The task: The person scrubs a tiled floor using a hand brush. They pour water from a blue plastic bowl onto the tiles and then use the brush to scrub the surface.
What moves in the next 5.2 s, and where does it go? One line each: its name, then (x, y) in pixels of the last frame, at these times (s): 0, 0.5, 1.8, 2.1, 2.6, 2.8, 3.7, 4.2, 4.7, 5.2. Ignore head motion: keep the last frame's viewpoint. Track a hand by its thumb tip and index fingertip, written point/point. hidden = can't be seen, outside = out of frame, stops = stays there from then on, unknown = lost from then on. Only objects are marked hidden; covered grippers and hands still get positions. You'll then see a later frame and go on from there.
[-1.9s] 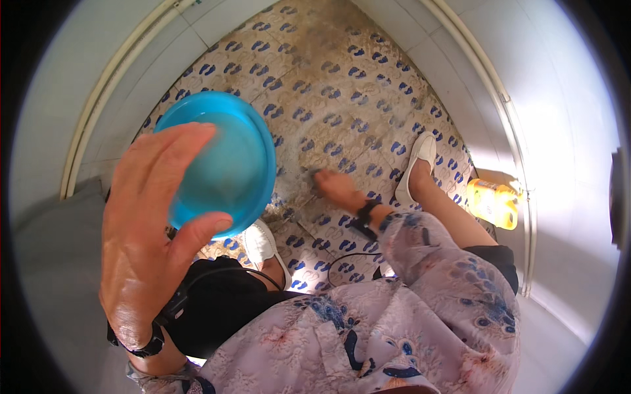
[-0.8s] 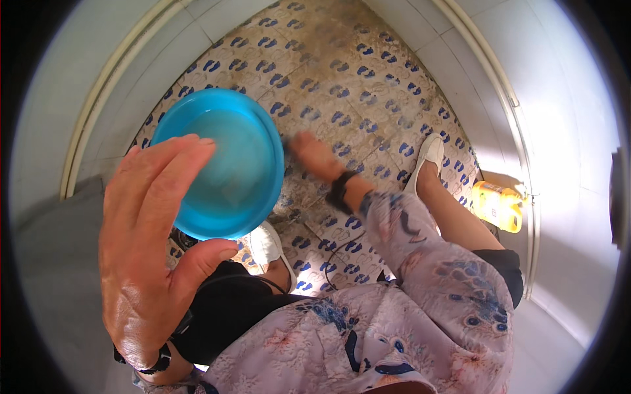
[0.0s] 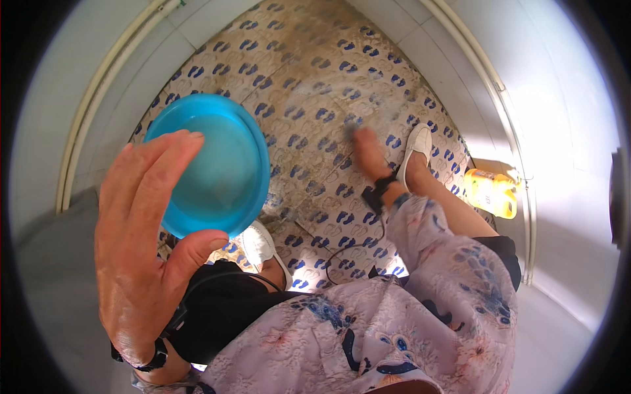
gray steel wool scrubber: (352, 133) (293, 213) (286, 186) (295, 216) (312, 220) stops
knife with brown handle: hidden (433, 221) (433, 221) (433, 221) (433, 221) (433, 221) (429, 180) (355, 188) (346, 180) (367, 162)
left hand: (228, 243)/(188, 146) (242, 242)/(207, 143) (223, 235)/(192, 141) (209, 205)/(192, 130) (180, 148)/(171, 100) (173, 161)/(161, 114) (214, 287)/(172, 218) (301, 342)/(218, 258) (179, 305)/(122, 242) (172, 289)/(130, 233)
right hand: (358, 146)/(356, 140) (310, 217)/(306, 210) (303, 182)/(299, 175) (311, 223)/(302, 207) (537, 127)/(537, 129) (477, 174)/(478, 172) (414, 200)/(424, 193) (357, 190)/(356, 179) (368, 183)/(368, 178) (374, 166)/(373, 160)

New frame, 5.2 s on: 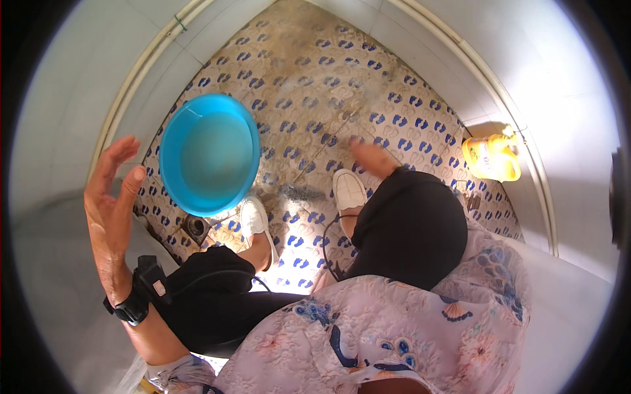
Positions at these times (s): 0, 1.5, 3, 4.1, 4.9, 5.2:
knife with brown handle: (348, 138) (372, 99) (389, 101) (345, 126) (338, 132) (400, 103)
right hand: (364, 147)/(363, 142) (383, 128)/(383, 123) (397, 132)/(400, 124) (360, 147)/(362, 144) (359, 151)/(362, 151) (397, 130)/(399, 133)

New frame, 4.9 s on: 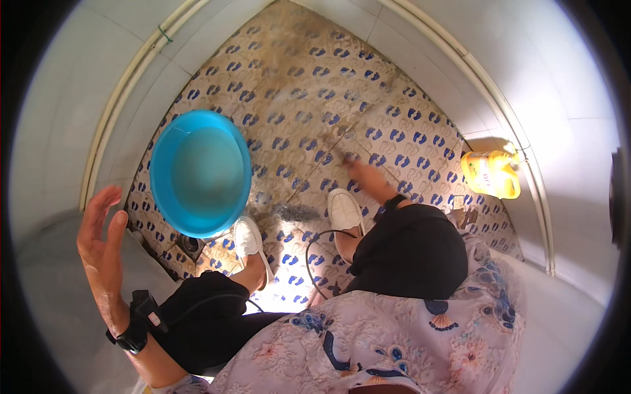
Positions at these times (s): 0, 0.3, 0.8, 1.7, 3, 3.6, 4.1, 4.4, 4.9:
knife with brown handle: (338, 150) (405, 121) (396, 123) (385, 127) (365, 136) (372, 134) (397, 117) (332, 161) (390, 119)
left hand: (125, 208)/(118, 185) (125, 218)/(117, 193) (134, 216)/(125, 188) (126, 211)/(118, 188) (121, 215)/(111, 193) (119, 224)/(111, 200) (127, 218)/(116, 194) (121, 224)/(112, 199) (125, 223)/(114, 198)
right hand: (359, 167)/(362, 166) (399, 145)/(401, 147) (397, 156)/(397, 155) (383, 155)/(387, 152) (380, 159)/(384, 158) (379, 160)/(381, 154) (391, 147)/(392, 144) (357, 170)/(359, 166) (384, 148)/(388, 147)

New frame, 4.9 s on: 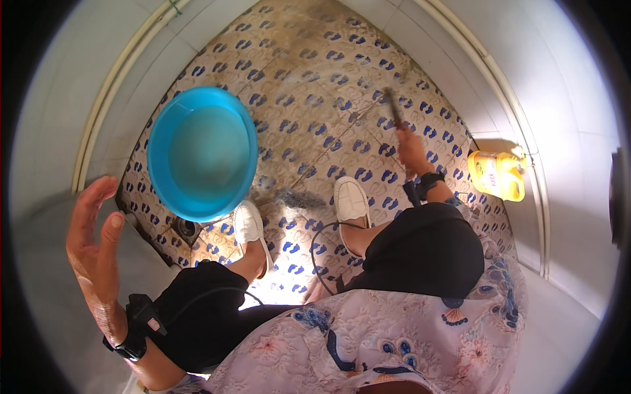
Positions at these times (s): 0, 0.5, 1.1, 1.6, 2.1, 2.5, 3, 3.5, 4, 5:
knife with brown handle: (394, 109) (390, 109) (372, 117) (356, 125) (344, 141) (393, 108) (386, 116) (362, 132) (327, 154) (369, 126)
left hand: (113, 215)/(101, 185) (138, 214)/(117, 176) (242, 260)/(229, 210) (337, 293)/(354, 265) (326, 332)/(337, 316) (176, 251)/(167, 211) (175, 209)/(158, 180) (170, 213)/(151, 178) (170, 213)/(152, 172) (162, 221)/(144, 183)
right hand: (387, 138)/(390, 137) (379, 139)/(382, 133) (361, 149)/(362, 146) (353, 164)/(355, 159) (366, 157)/(368, 153) (383, 135)/(385, 134) (385, 142)/(387, 139) (367, 154)/(369, 153) (356, 167)/(359, 162) (372, 154)/(377, 152)

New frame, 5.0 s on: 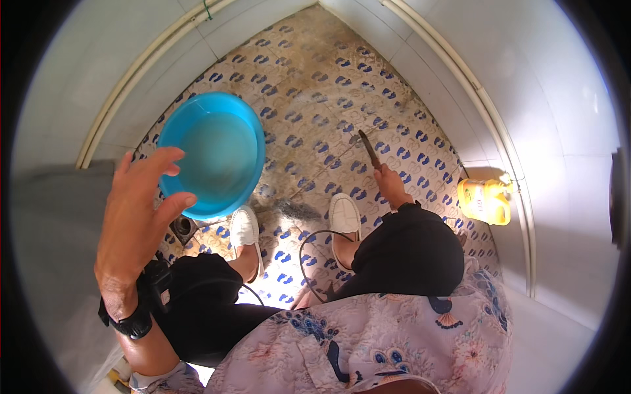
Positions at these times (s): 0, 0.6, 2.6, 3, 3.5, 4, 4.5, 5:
knife with brown handle: (370, 150) (341, 163) (386, 129) (366, 149) (382, 143) (378, 150) (396, 152) (397, 146)
left hand: (183, 196)/(175, 156) (181, 195)/(175, 153) (172, 208)/(162, 159) (176, 213)/(166, 161) (170, 210)/(163, 161) (180, 208)/(169, 158) stops
right hand: (370, 176)/(375, 175) (360, 179)/(364, 177) (380, 157)/(383, 156) (373, 173)/(375, 172) (386, 164)/(390, 167) (384, 173)/(387, 176) (395, 172)/(398, 176) (394, 169)/(397, 173)

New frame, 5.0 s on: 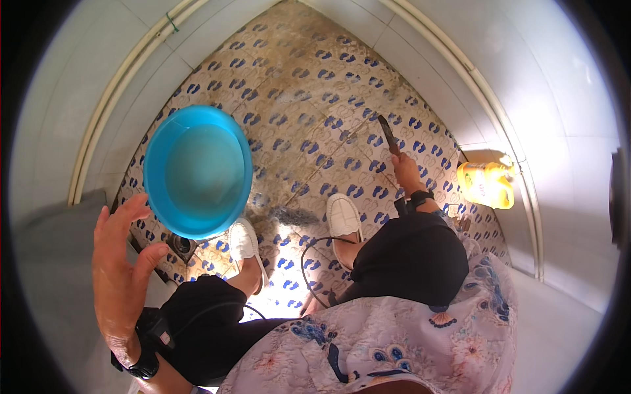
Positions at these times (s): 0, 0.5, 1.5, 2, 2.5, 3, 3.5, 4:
knife with brown handle: (389, 136) (385, 137) (383, 117) (385, 118) (375, 112) (377, 110) (367, 118) (373, 119)
left hand: (167, 250)/(143, 199) (163, 245)/(145, 197) (158, 245)/(142, 196) (159, 249)/(140, 201) (158, 252)/(142, 205) (154, 250)/(137, 204) stops
right hand: (389, 160)/(392, 163) (383, 163)/(388, 163) (388, 145)/(387, 143) (373, 144)/(377, 146) (375, 139)/(376, 138) (370, 138)/(372, 138) (368, 143)/(369, 143) (363, 147)/(367, 146)

